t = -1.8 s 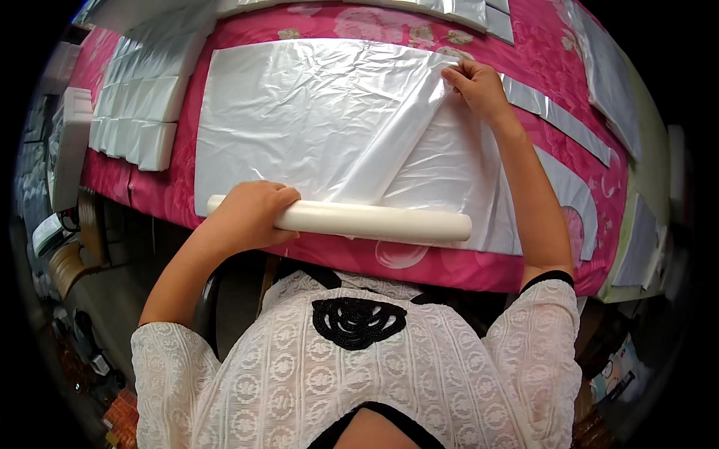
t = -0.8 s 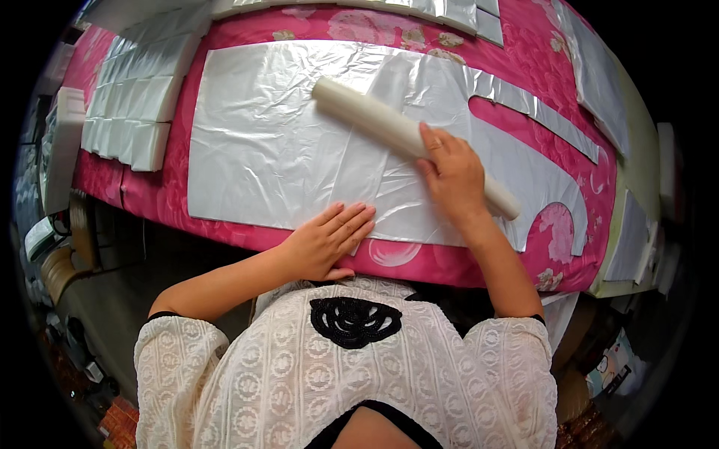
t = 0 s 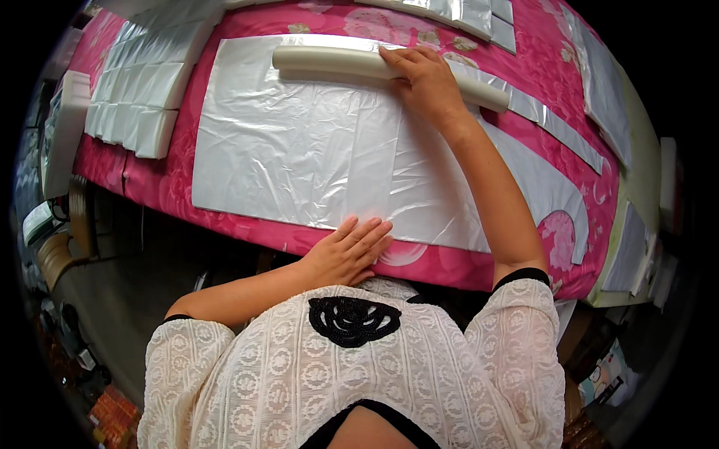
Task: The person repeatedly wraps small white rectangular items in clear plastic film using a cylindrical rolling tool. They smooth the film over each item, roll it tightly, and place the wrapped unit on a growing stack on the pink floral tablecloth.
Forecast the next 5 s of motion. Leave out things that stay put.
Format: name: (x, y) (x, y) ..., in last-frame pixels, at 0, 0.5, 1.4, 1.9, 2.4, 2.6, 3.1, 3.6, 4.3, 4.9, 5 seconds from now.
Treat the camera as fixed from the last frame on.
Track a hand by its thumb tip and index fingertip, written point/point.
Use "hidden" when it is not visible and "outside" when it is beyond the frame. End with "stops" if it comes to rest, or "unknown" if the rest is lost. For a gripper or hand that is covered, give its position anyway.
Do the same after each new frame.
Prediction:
thin translucent plastic apron: (373, 152) (372, 159) (380, 137) (383, 128) (378, 126) (378, 129) (383, 156) (382, 175) (385, 163) stops
left hand: (371, 275)/(387, 238) (348, 264)/(355, 252) (353, 186)/(362, 161) (380, 198)/(377, 146) (381, 200)/(374, 147) (373, 196)/(374, 154) (368, 207)/(369, 194) (357, 207)/(368, 174) (395, 197)/(386, 137) (388, 202)/(370, 135) (359, 205)/(346, 158)
right hand: (398, 78)/(383, 49) (392, 214)/(368, 193) (389, 169)/(390, 174) (387, 145)/(391, 163) (391, 171)/(383, 132) (389, 178)/(382, 139) (402, 176)/(391, 162) (396, 193)/(396, 184) (393, 161)/(397, 180) (394, 172)/(405, 157) (372, 160)/(378, 131)

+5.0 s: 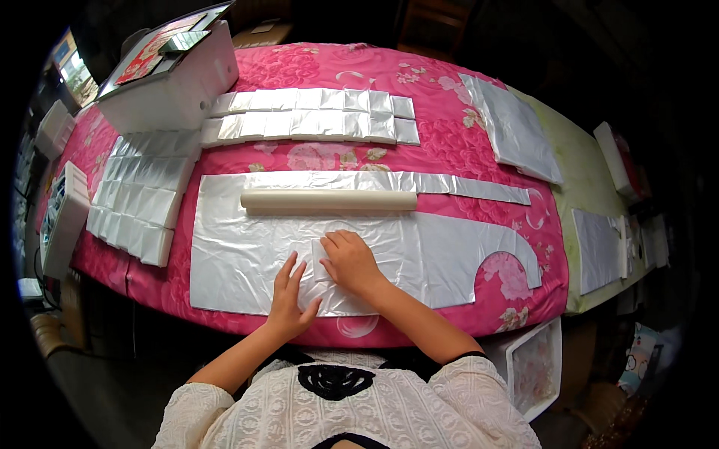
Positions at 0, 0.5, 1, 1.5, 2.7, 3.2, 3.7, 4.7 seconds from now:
white cylindrical rolling tube: (328, 201) (328, 201) (328, 201) (328, 201) (374, 261) (381, 259) (379, 266) (387, 264)
thin translucent plastic apron: (330, 260) (270, 355) (384, 159) (404, 134) stops
thin translucent plastic apron: (326, 227) (326, 227) (326, 227) (326, 227) (326, 227) (403, 254) (300, 250) (312, 244)
left hand: (319, 298)/(302, 263) (267, 346)/(275, 349) (280, 330)/(279, 312) (285, 324)/(288, 308) (393, 297)/(386, 252) (398, 284)/(397, 268) (240, 249)/(241, 252) (369, 281)/(370, 247)
right hand: (324, 263)/(323, 240) (259, 349)/(245, 325) (396, 160)/(394, 161) (408, 137)/(417, 137) (512, 245)/(515, 235) (398, 291)/(405, 281) (378, 339)/(402, 336) (383, 218)/(381, 234)

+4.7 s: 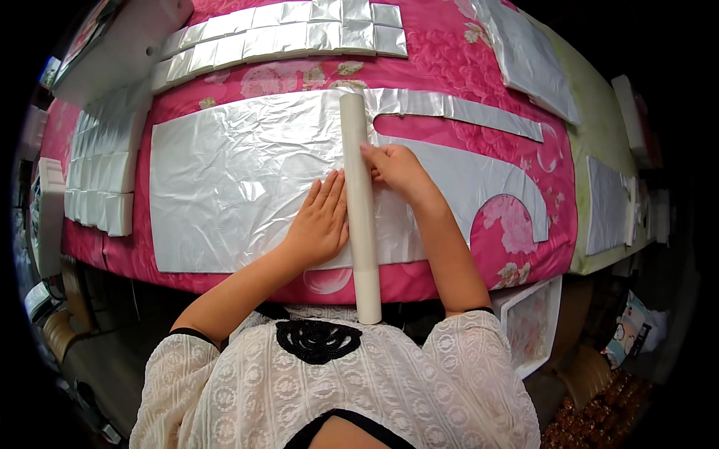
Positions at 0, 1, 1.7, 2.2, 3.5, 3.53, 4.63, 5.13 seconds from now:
white cylindrical rolling tube: (361, 205) (361, 205) (361, 205) (342, 214) (173, 235) (175, 235) (244, 214) (254, 213)
thin translucent plastic apron: (275, 182) (273, 184) (268, 183) (250, 186) (196, 186) (198, 186) (263, 177) (270, 179)
left hand: (346, 221)/(346, 180) (347, 223)/(347, 181) (358, 223)/(365, 187) (280, 219)/(280, 174) (183, 318)/(204, 282) (181, 314)/(208, 281) (246, 281)/(269, 261) (247, 270)/(255, 260)
right hand: (361, 146)/(360, 164) (409, 66)/(391, 39) (312, 225)/(294, 204) (333, 251)/(318, 209) (146, 208)/(165, 176) (147, 204)/(166, 173) (224, 208)/(240, 193) (230, 218)/(252, 196)

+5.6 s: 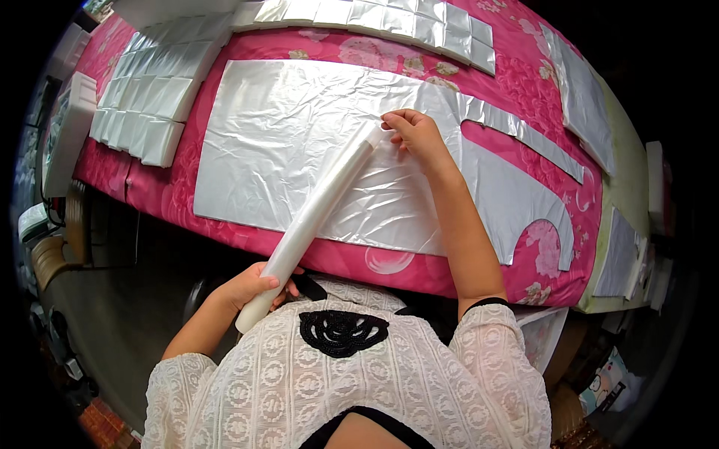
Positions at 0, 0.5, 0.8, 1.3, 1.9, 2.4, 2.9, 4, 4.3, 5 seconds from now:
white cylindrical rolling tube: (307, 228) (309, 231) (295, 266) (363, 197) (362, 192) (456, 160) (375, 115) (383, 104) stops
thin translucent plastic apron: (326, 200) (332, 197) (429, 156) (378, 168) (377, 163) (377, 176) (374, 174) (371, 193) (375, 187) (378, 162)
left hand: (276, 283)/(299, 274) (276, 284)/(292, 272) (252, 304)/(268, 300) (334, 223)/(347, 186) (356, 282)/(370, 231) (360, 282)/(375, 233) (373, 288)/(382, 243) (347, 237)/(360, 206) (351, 209)/(360, 188) (378, 226)/(373, 171)
right hand: (385, 114)/(382, 120) (399, 119)/(399, 125) (489, 102)/(485, 105) (419, 96)/(417, 99) (392, 161)/(395, 140) (463, 179)/(466, 151) (387, 127)/(378, 103) (382, 216)/(370, 197) (389, 199)/(385, 189) (388, 178)/(396, 161)

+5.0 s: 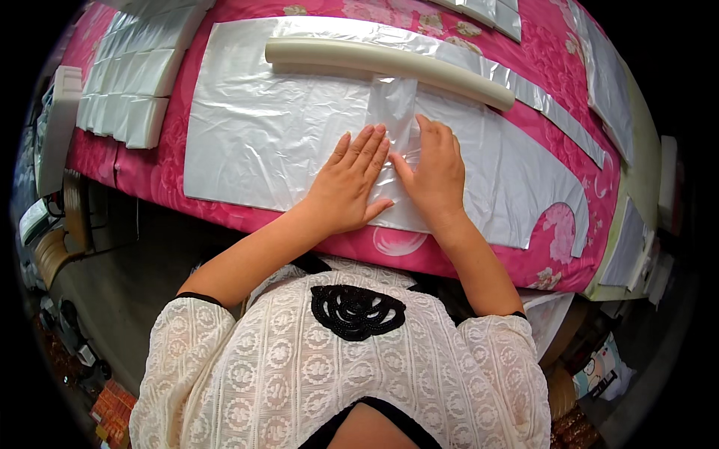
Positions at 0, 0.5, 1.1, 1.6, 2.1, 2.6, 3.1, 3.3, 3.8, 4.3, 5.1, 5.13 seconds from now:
white cylindrical rolling tube: (395, 63) (395, 63) (395, 63) (395, 63) (395, 63) (395, 63) (395, 63) (395, 63) (395, 63) (395, 63) (429, 157) (434, 158)
thin translucent plastic apron: (389, 129) (390, 122) (381, 166) (381, 141) (384, 142) (379, 140) (280, 246) (292, 247) (515, 1) outside outside outside
left hand: (388, 200)/(384, 140) (363, 166)/(369, 159) (353, 198)/(372, 173) (361, 147)/(344, 104) (400, 185)/(381, 113) (368, 195)/(359, 139) (273, 240)/(283, 241) (277, 246)/(276, 245) (299, 217)/(302, 188) (298, 214)/(302, 185) (427, 209)/(440, 150) (431, 210)/(446, 153)
right hand: (401, 148)/(409, 129) (408, 149)/(396, 122) (401, 184)/(393, 174) (396, 144)/(403, 164) (396, 143)/(403, 166) (399, 156)/(409, 134) (267, 235)/(257, 193) (275, 234)/(263, 212) (526, 7)/(524, 6) (508, 3)/(520, 7) (478, 198)/(489, 170) (496, 192)/(507, 167)

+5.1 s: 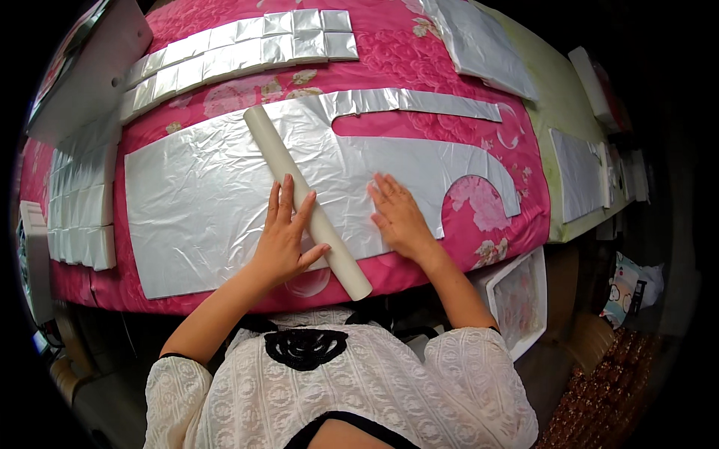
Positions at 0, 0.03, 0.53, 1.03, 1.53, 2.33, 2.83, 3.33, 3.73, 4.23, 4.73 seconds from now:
white cylindrical rolling tube: (304, 204) (310, 203) (334, 205) stops
thin translucent plastic apron: (331, 189) (331, 189) (363, 192) (363, 192) (367, 194) (248, 199) (243, 201) (247, 196) (247, 192) (239, 194) (228, 201)
left hand: (326, 247)/(312, 193) (331, 246)/(320, 194) (356, 245)/(351, 202) unknown
right hand: (376, 216)/(376, 186) (393, 202)/(395, 175) (480, 172)/(483, 163) (483, 168)/(490, 166) (369, 227)/(376, 215) (342, 296)/(366, 286) (345, 281)/(366, 276) (340, 103)/(327, 112) (487, 73)/(472, 62) (153, 207)/(157, 187) (296, 233)/(277, 200)

